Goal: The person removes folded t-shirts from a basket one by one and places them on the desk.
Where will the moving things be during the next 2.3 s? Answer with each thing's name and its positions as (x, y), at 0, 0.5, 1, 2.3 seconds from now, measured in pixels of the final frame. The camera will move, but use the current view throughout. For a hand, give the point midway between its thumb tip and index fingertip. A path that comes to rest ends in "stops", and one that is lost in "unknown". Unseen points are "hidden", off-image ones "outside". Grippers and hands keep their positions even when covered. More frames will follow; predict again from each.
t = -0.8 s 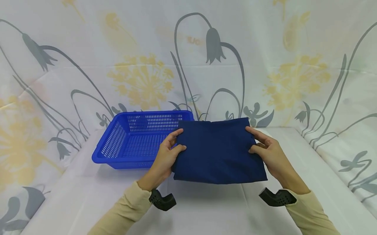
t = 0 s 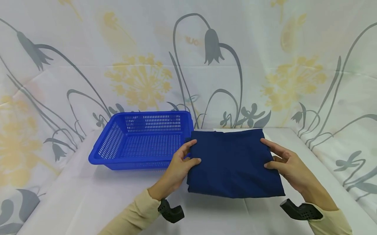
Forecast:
folded navy blue t-shirt: (232, 163) (248, 172) (259, 179) (260, 189)
left hand: (200, 149) (215, 159) (228, 166) (230, 182)
right hand: (262, 151) (274, 158) (286, 165) (286, 180)

